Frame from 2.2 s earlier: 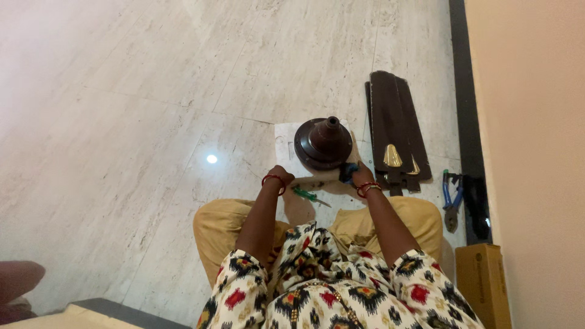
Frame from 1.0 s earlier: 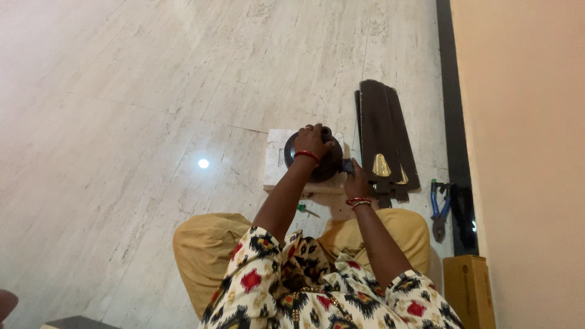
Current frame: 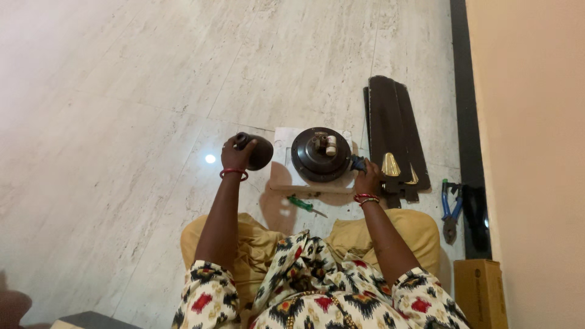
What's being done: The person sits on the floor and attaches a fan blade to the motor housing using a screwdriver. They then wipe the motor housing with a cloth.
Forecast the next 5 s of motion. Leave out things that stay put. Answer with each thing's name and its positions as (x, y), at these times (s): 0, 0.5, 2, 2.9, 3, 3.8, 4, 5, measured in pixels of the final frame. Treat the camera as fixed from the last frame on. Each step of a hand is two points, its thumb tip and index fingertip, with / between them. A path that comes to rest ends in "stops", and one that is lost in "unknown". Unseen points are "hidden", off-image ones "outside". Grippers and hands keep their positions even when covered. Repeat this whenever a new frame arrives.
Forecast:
dark brown cone-shaped fan canopy: (255, 151) (296, 173) (323, 187) (330, 204) (329, 205) (331, 211) (327, 212) (329, 197)
small blue cloth: (358, 164) (349, 168) (335, 184) (354, 213) (350, 212) (343, 213) (338, 216) (342, 213)
left hand: (257, 142)/(241, 138) (291, 158)/(281, 162) (316, 169)/(313, 166) (323, 176)/(320, 180) (323, 176)/(321, 181) (323, 188)/(324, 192) (324, 187)/(326, 193) (334, 172)/(329, 170)
right hand: (361, 167)/(365, 155) (351, 167)/(355, 156) (344, 190)/(334, 177) (350, 227)/(351, 199) (336, 243)/(346, 207) (353, 223)/(342, 204) (349, 226)/(337, 207) (333, 228)/(345, 195)

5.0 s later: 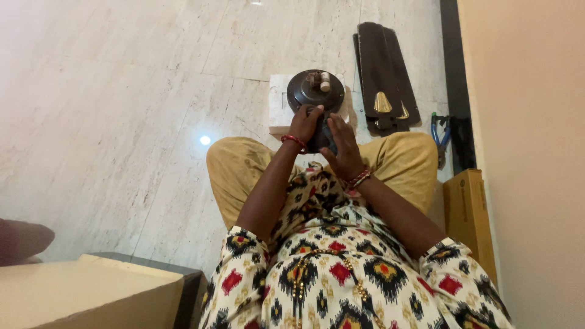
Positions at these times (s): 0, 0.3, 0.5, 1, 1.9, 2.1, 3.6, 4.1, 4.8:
dark brown cone-shaped fan canopy: (318, 133) (318, 109) (310, 101) (297, 100) (292, 112) (303, 125) (292, 124) (298, 124) (298, 122)
small blue cloth: (329, 134) (331, 96) (320, 88) hidden hidden hidden (302, 113) (302, 119) (312, 116)
left hand: (321, 106)/(316, 108) (320, 85)/(314, 81) (313, 76)/(305, 75) (304, 83)/(285, 87) (295, 99)/(289, 100) (303, 106)/(299, 106) (289, 107)/(287, 103) (293, 101)/(291, 104) (289, 97)/(293, 99)
right hand: (321, 149)/(330, 119) (334, 99)/(332, 88) (320, 94)/(324, 82) (307, 94)/(306, 79) (295, 118)/(296, 99) (309, 114)/(309, 102) (288, 136)/(297, 102) (291, 140)/(302, 105) (301, 128)/(303, 107)

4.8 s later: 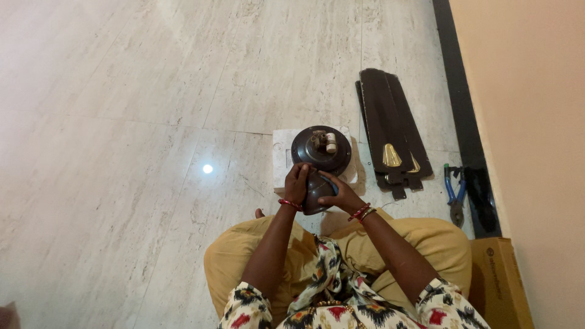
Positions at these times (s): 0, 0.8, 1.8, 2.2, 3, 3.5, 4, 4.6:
small blue cloth: (331, 185) (321, 189) (327, 186) (335, 181) (343, 181) (328, 178) (324, 180) (337, 167)
left hand: (306, 165)/(310, 165) (311, 172)/(304, 162) (304, 169)/(301, 158) (298, 167)/(303, 158) (305, 166)/(311, 166) (304, 170)/(303, 182) (304, 172)/(303, 184) (307, 168)/(304, 171)
right hand: (321, 201)/(320, 173) (307, 214)/(318, 172) (319, 194)/(317, 171) (347, 174)/(324, 167) (349, 171)/(330, 166) (339, 188)/(325, 169) (335, 185)/(319, 173) (337, 172)/(331, 161)

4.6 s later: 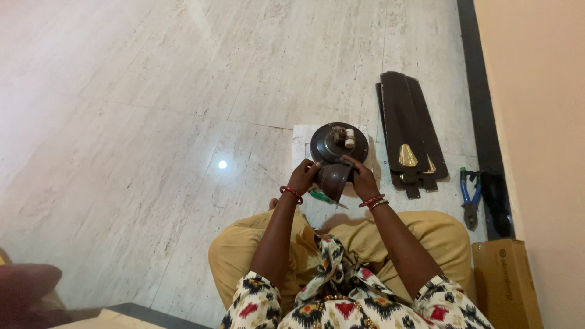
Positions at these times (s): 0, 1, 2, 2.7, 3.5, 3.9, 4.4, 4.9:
small blue cloth: (348, 164) (333, 176) (350, 165) (348, 171) (331, 203) (333, 196) (330, 203) (327, 210)
left hand: (318, 164)/(315, 168) (314, 167)/(313, 191) (312, 162)/(314, 165) (314, 164)/(316, 164) (312, 164)/(314, 174) (311, 164)/(316, 170) (314, 167)/(313, 168) (312, 166)/(309, 174)
right hand: (348, 170)/(342, 158) (341, 178)/(330, 168) (348, 169)/(349, 162) (346, 172)/(339, 170) (322, 199)/(322, 194) (327, 197)/(324, 185) (324, 201)/(323, 198) (319, 205)/(319, 195)

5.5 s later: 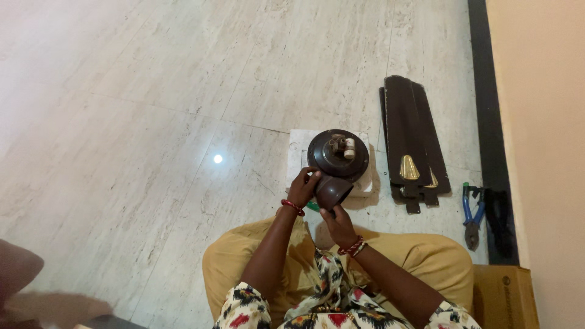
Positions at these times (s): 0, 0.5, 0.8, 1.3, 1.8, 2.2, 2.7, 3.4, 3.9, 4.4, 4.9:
small blue cloth: (332, 213) hidden hidden hidden hidden hidden hidden (331, 219) (326, 224) (348, 204) (333, 215)
left hand: (318, 174)/(315, 174) (314, 172)/(313, 182) (313, 174)/(312, 184) (314, 181)/(315, 180) (313, 177)/(314, 184) (316, 177)/(318, 184) (316, 176)/(318, 180) (314, 176)/(316, 185) (312, 175)/(311, 190) (323, 184)/(322, 175) (311, 179)/(313, 178)
right hand: (323, 212)/(322, 203) (325, 211)/(326, 200) (330, 211)/(326, 202) (329, 214)/(329, 200) (345, 200)/(334, 190) (322, 214)/(328, 194) (323, 211)/(322, 204) (322, 214)/(325, 200) (317, 223)/(321, 206) (339, 200)/(339, 189) (322, 217)/(323, 208)

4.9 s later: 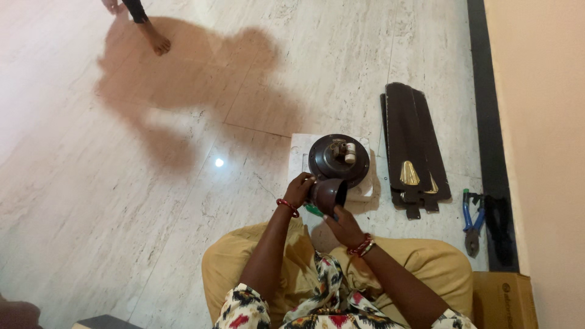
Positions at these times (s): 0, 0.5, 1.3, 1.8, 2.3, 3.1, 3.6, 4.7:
dark brown cone-shaped fan canopy: (327, 195) (326, 210) (330, 198) (338, 196) (334, 201) (333, 199) (331, 189) (329, 186)
small blue cloth: (335, 216) (353, 199) (349, 194) (346, 190) (339, 189) (339, 184) (345, 192) (341, 189)
left hand: (313, 179)/(315, 179) (322, 190)/(325, 189) (325, 180)/(326, 180) (332, 188)/(332, 191) (332, 183)/(330, 189) (331, 182)/(327, 185) (322, 177)/(324, 182) (326, 179)/(321, 180)
right hand: (323, 217)/(325, 209) (346, 209)/(342, 191) (320, 216)/(327, 192) (327, 209)/(350, 174) (325, 213)/(334, 183) (328, 210)/(337, 178) (325, 206)/(342, 170) (323, 205)/(338, 172)

